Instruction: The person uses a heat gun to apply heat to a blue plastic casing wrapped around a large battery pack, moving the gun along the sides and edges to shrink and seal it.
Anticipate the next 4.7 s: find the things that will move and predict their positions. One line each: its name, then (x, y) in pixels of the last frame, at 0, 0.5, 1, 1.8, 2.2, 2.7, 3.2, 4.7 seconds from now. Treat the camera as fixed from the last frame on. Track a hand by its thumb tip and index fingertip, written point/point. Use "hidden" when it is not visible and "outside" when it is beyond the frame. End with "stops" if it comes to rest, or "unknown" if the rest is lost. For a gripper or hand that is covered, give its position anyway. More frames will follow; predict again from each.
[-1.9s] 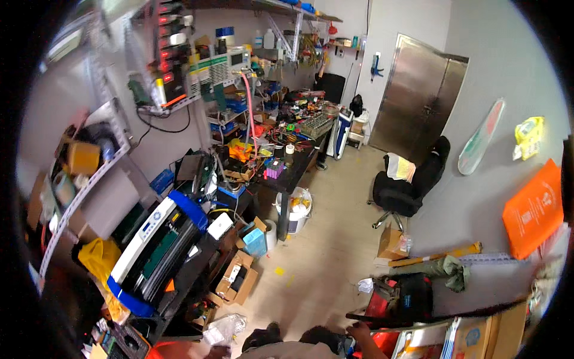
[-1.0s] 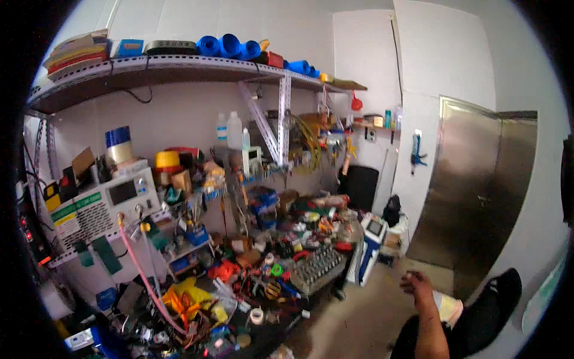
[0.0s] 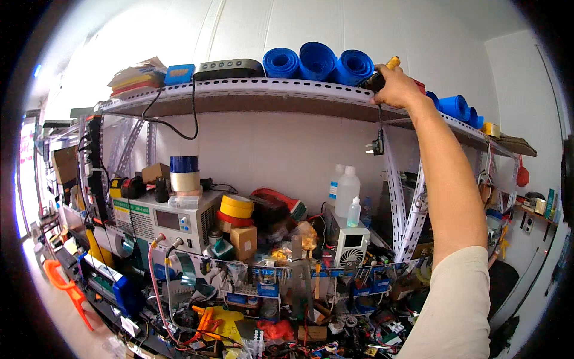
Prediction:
yellow and black corded heat gun: (379, 78) (381, 62) (435, 87) hidden hidden hidden (41, 247) hidden
left hand: (205, 357)/(208, 358) outside outside unknown
right hand: (375, 98)/(378, 67) (385, 76)/(389, 56) (461, 132)/(480, 114) unknown

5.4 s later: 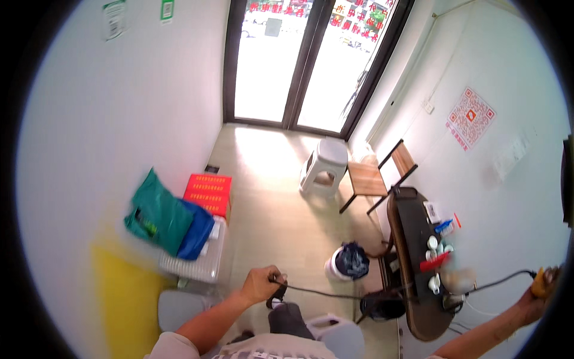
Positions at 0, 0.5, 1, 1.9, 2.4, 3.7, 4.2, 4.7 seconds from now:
yellow and black corded heat gun: (542, 283) (499, 134) (394, 60) (320, 123) (304, 108) (342, 71) (366, 76) (359, 51)
black-framed glass door: (341, 67) (341, 67) (341, 67) (345, 53) (339, 54) hidden hidden hidden
left hand: (284, 278)/(278, 278) (267, 166)/(262, 170) (241, 103)/(238, 105) (308, 54)/(310, 54) (307, 50)/(307, 49) (292, 68)/(292, 71) (307, 68)/(305, 68) (338, 74)/(337, 75)

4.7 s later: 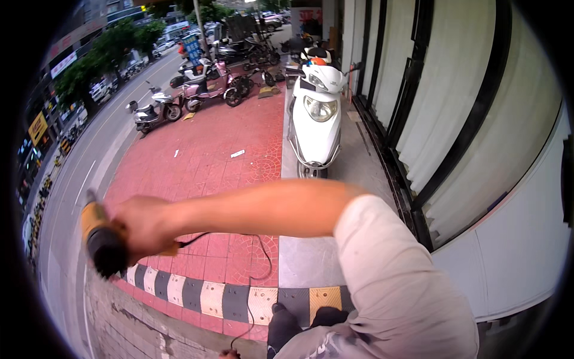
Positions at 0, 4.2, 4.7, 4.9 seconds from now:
yellow and black corded heat gun: (100, 235) (248, 28) (263, 40) (271, 41)
left hand: (233, 347)/(231, 344) (233, 34)/(233, 34) (262, 40)/(262, 40) (272, 40)/(272, 41)
right hand: (133, 264)/(128, 249) (303, 58)/(303, 59) (306, 48)/(307, 50) unknown

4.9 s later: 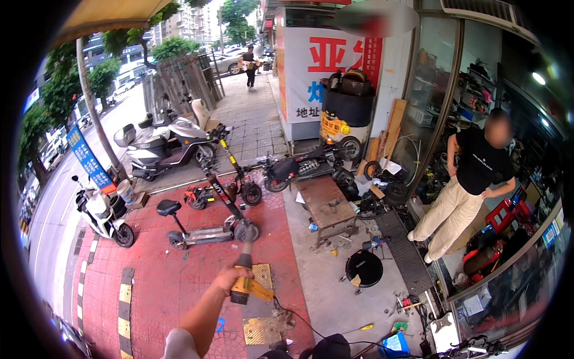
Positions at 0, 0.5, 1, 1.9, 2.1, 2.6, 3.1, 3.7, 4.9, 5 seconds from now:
yellow and black corded heat gun: (243, 280) (397, 243) (454, 224) (495, 212) (501, 202) (498, 175) (497, 159) (501, 143) (528, 161) (529, 163)
left hand: (246, 274)/(246, 268) (399, 249)/(396, 241) (446, 236)/(445, 231) (493, 218)/(489, 219) (501, 205)/(497, 208) (492, 174)/(491, 177) (484, 155)/(485, 159) (486, 140)/(486, 143) (524, 174)/(524, 175) (527, 179)/(527, 182)

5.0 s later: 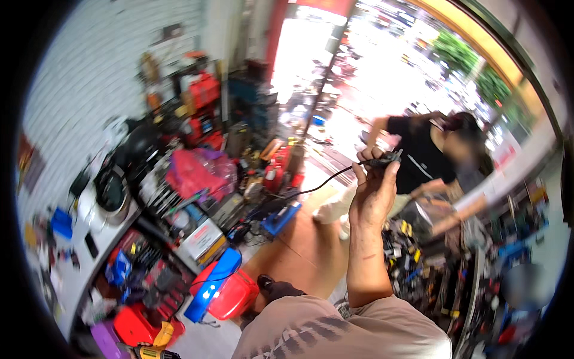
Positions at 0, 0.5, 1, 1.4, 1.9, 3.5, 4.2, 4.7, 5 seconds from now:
yellow and black corded heat gun: (157, 350) (179, 318) (177, 322) (211, 281) (301, 175) (160, 139) (171, 166) stops
left hand: (130, 352)/(134, 345) (126, 285)/(136, 282) (131, 311)/(141, 302) (161, 308)/(172, 305) (308, 189)/(297, 182) (158, 171)/(161, 171) stops
right hand: (395, 166)/(376, 152) (452, 251)/(441, 235) (424, 201)/(413, 189) (390, 149)/(375, 141) (379, 120)/(369, 116) (218, 41)/(216, 34) (148, 109)/(154, 107) stops

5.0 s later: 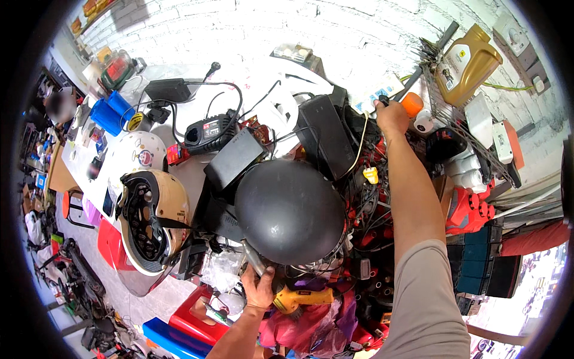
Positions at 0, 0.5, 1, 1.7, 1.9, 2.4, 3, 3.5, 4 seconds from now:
yellow and black corded heat gun: (284, 297) (284, 297) (284, 299) (284, 297) (285, 298) (285, 300) (285, 299) (287, 298) (284, 281)
left hand: (269, 270)/(267, 261) (269, 270)/(268, 261) (270, 272)/(268, 262) (271, 269)/(268, 261) (272, 269)/(268, 260) (274, 271)/(268, 261) (276, 269)/(269, 266) (278, 267)/(270, 264) (269, 251)/(266, 247)
right hand: (376, 103)/(387, 110) (376, 101)/(387, 107) (374, 97)/(385, 105) (369, 94)/(387, 91) (375, 100)/(390, 99) (365, 98)/(366, 103) (370, 104)/(376, 111) (320, 47)/(341, 35) (368, 356)/(377, 343)

